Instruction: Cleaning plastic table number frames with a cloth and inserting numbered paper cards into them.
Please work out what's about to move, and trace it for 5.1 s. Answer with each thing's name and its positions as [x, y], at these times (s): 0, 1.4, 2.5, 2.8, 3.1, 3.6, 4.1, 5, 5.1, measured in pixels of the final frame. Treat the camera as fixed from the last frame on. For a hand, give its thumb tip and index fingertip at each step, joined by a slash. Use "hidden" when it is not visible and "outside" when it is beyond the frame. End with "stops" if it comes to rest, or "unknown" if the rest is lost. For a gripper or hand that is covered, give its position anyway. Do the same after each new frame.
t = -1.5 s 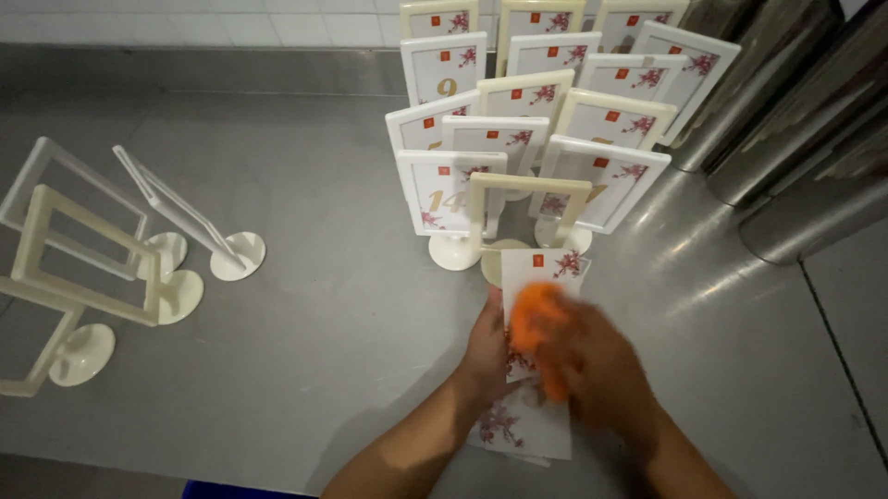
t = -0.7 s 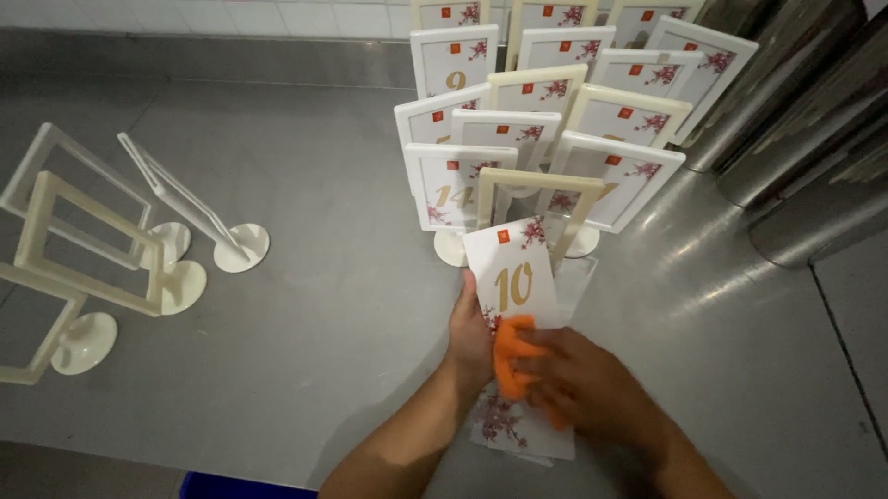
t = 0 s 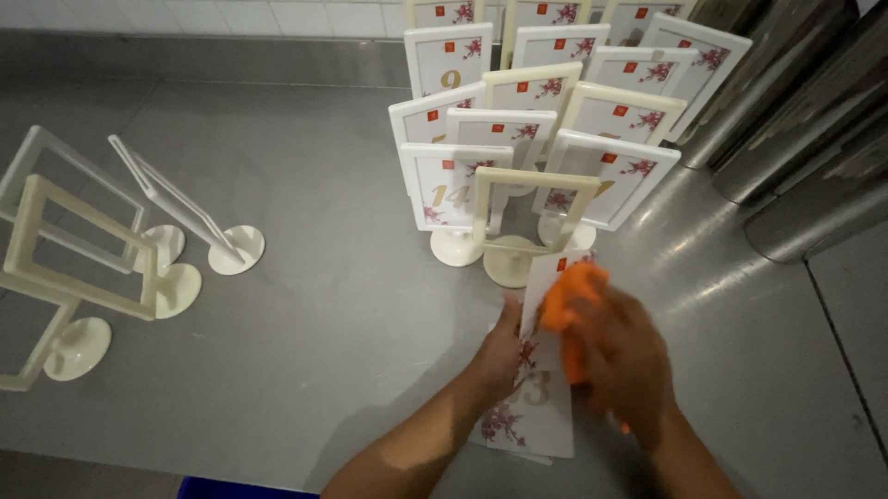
orange cloth: [573, 302] [645, 331] [582, 320] [496, 354] [509, 355] [570, 296] [586, 295] [558, 305] [541, 314]
number 10 paper card: [544, 316] [533, 302] [514, 302] [509, 297] [512, 298] [531, 321] [544, 329] [523, 309] [524, 309]
left hand: [509, 294]/[554, 297] [526, 294]/[514, 265] [475, 281]/[532, 261] [465, 286]/[528, 261] [455, 274]/[536, 260] [498, 292]/[553, 286] [512, 300]/[563, 292] [481, 278]/[544, 272] [488, 276]/[545, 271]
right hand: [580, 329]/[571, 299] [559, 363]/[573, 348] [590, 331]/[577, 287] [530, 392]/[495, 350] [548, 398]/[505, 356] [569, 335]/[568, 294] [592, 341]/[587, 287] [578, 351]/[561, 302] [565, 365]/[542, 315]

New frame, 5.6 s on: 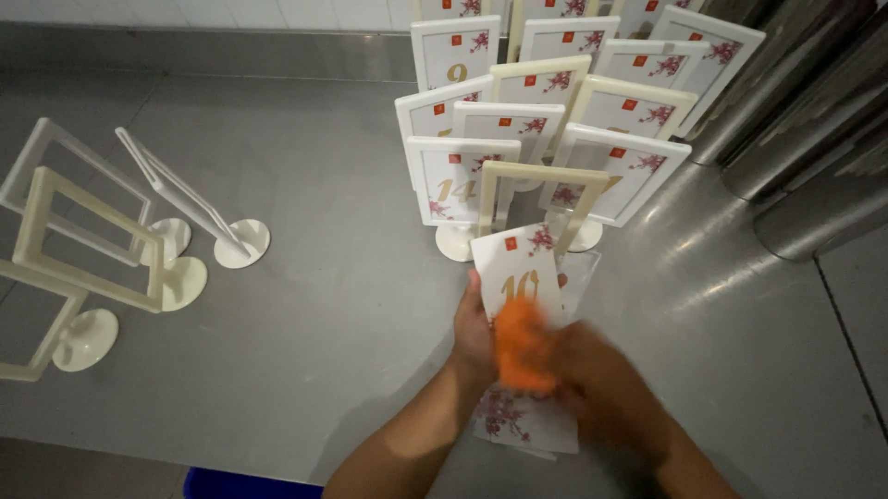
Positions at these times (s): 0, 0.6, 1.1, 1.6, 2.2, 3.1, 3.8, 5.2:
orange cloth: [523, 347] [527, 352] [551, 315] [569, 304] [582, 297] [550, 309] [582, 294] [695, 377]
number 10 paper card: [519, 290] [506, 284] [525, 302] [544, 312] [550, 323] [519, 297] [538, 311] [621, 329]
left hand: [470, 267]/[540, 255] [455, 265]/[517, 244] [485, 274]/[553, 273] [503, 282]/[563, 282] [506, 286]/[566, 280] [478, 272]/[536, 261] [523, 289]/[555, 289] [513, 268]/[467, 222]
right hand: [552, 385]/[517, 355] [571, 386]/[521, 356] [589, 358]/[557, 307] [587, 347]/[567, 303] [594, 337]/[582, 290] [569, 368]/[534, 323] [599, 337]/[580, 296] [588, 281]/[624, 220]

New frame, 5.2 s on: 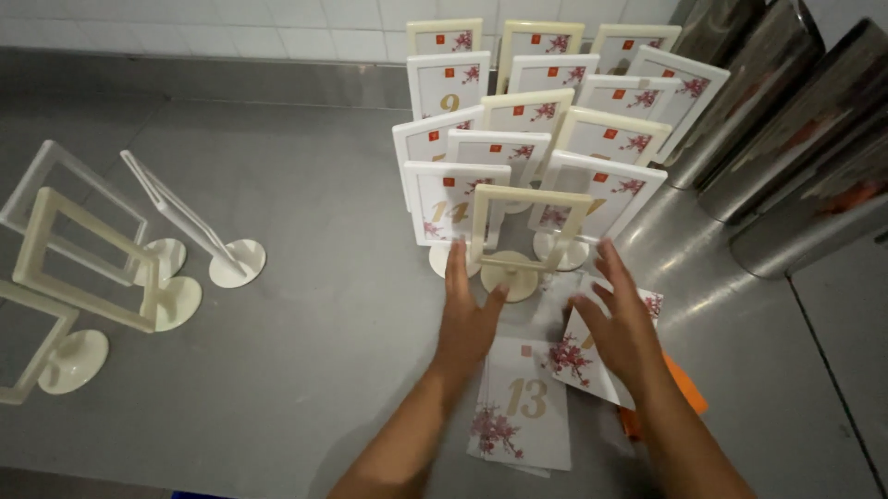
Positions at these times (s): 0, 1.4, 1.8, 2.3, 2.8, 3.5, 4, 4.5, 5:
number 10 paper card: [597, 347] [597, 347] [597, 347] [600, 334] [680, 235] [621, 242] [567, 270] [572, 270] [554, 256]
cream plastic frame stand: [524, 231] [537, 274] [532, 281] [503, 269] [504, 298] [510, 307] [514, 307] [517, 309] [515, 291]
left hand: [504, 285]/[459, 241] [490, 282]/[477, 281] [489, 285]/[476, 283] [465, 267]/[451, 274] [472, 289]/[457, 293] [485, 297]/[464, 297] [486, 297]/[464, 299] [487, 301]/[466, 300] [480, 289]/[463, 294]
right hand: [575, 297]/[606, 239] [541, 306]/[548, 298] [585, 286]/[573, 279] [634, 302]/[640, 299] [743, 245]/[755, 240] [680, 251]/[697, 243] [617, 267]/[625, 250] [624, 265]/[637, 244] [615, 276]/[616, 248]

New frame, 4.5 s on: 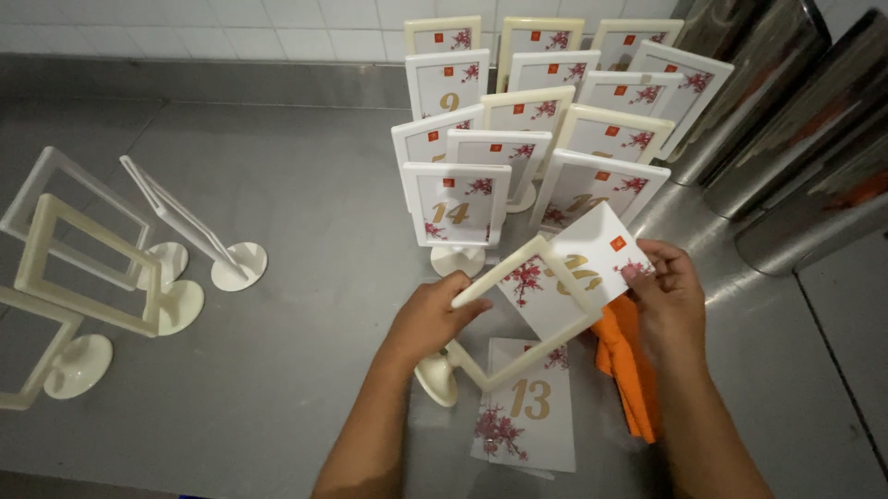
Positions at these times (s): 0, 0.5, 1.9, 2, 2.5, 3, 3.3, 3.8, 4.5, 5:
orange cloth: [627, 367] [627, 367] [627, 367] [627, 367] [627, 367] [627, 367] [627, 367] [627, 367] [623, 326] [570, 299]
number 10 paper card: [576, 273] [557, 259] [555, 258] [557, 258] [522, 226] [513, 226] stops
cream plastic frame stand: [520, 312] [519, 294] [557, 255] [559, 253] [524, 224] [514, 223] stops
clear plastic sheet: hidden hidden hidden hidden [555, 299] [555, 299] [548, 307] [542, 319] [517, 323] [527, 334]
white frame stand with number 14: [455, 208] [455, 208] [455, 208] [455, 208] [448, 206] [437, 210] stops
left hand: [490, 304]/[469, 303] [483, 292]/[466, 297] [498, 276]/[492, 252] [503, 285]/[500, 256] [489, 277]/[465, 236] [504, 316]/[496, 281] [520, 377]/[519, 331] [502, 292]/[550, 282] [468, 280]/[520, 261] [491, 295]/[547, 280]
right hand: [629, 266]/[642, 245] [620, 278]/[621, 248] [583, 292]/[591, 274] [591, 289]/[596, 282] [561, 254]/[564, 248] [558, 359]/[555, 316] [554, 380]/[556, 328] [595, 315]/[592, 283] [623, 309]/[624, 269] [572, 341]/[573, 295]

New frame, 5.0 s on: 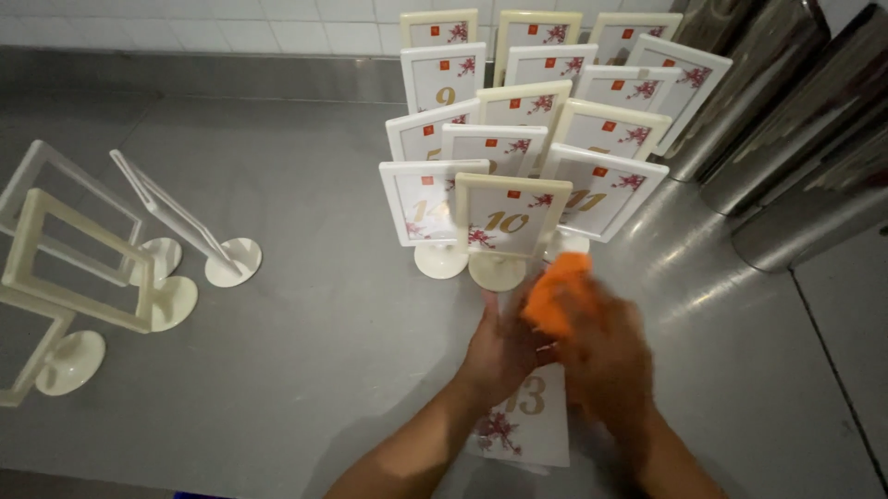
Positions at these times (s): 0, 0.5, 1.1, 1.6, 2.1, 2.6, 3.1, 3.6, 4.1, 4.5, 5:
orange cloth: [562, 295] [585, 291] [572, 313] [531, 337] [522, 355] [512, 357] [542, 322] [576, 298] [580, 298] [568, 302] [547, 315]
clear plastic sheet: [522, 330] [529, 341] [515, 337] [505, 324] [505, 320] [499, 318] [517, 331] [532, 338] [529, 338] [513, 329] [502, 317]
left hand: [486, 291]/[542, 276] [492, 307]/[549, 292] [483, 297]/[558, 297] [466, 288]/[532, 270] [456, 284]/[510, 262] [448, 282]/[505, 258] [490, 294]/[531, 274] [496, 298]/[552, 288] [490, 301]/[545, 288] [490, 293]/[535, 274] [462, 284]/[513, 260]
right hand: [566, 337]/[568, 291] [578, 341]/[575, 295] [553, 357]/[533, 323] [533, 393]/[503, 346] [530, 405]/[497, 366] [536, 402]/[501, 361] [552, 356]/[530, 333] [583, 342]/[577, 295] [585, 345]/[577, 296] [582, 345]/[573, 297] [564, 361]/[545, 310]

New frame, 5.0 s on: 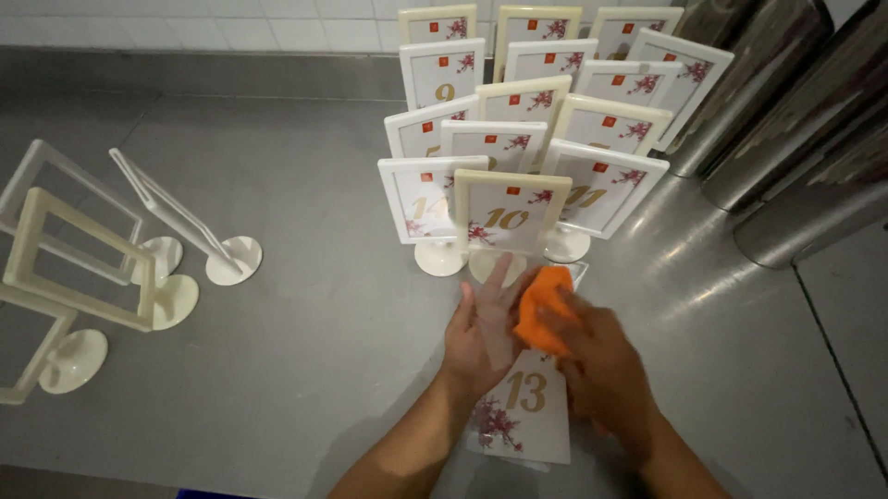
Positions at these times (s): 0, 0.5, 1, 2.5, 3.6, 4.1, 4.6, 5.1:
orange cloth: [547, 310] [532, 328] [533, 327] [642, 341] [577, 302] [580, 302] [521, 343] [512, 354]
clear plastic sheet: [502, 313] [516, 329] [520, 335] [516, 326] [536, 335] [539, 337] [516, 334] [512, 321]
left hand: [462, 280]/[514, 257] [487, 289]/[536, 271] [496, 294]/[553, 293] [458, 287]/[540, 277] [492, 301]/[559, 289] [499, 316]/[565, 304] [471, 289]/[547, 279] [465, 282]/[533, 267]
right hand: [565, 357]/[545, 307] [549, 368]/[525, 331] [547, 371]/[527, 329] [502, 407]/[499, 342] [581, 346]/[581, 296] [579, 342]/[579, 296] [543, 385]/[513, 345] [531, 397]/[501, 362]

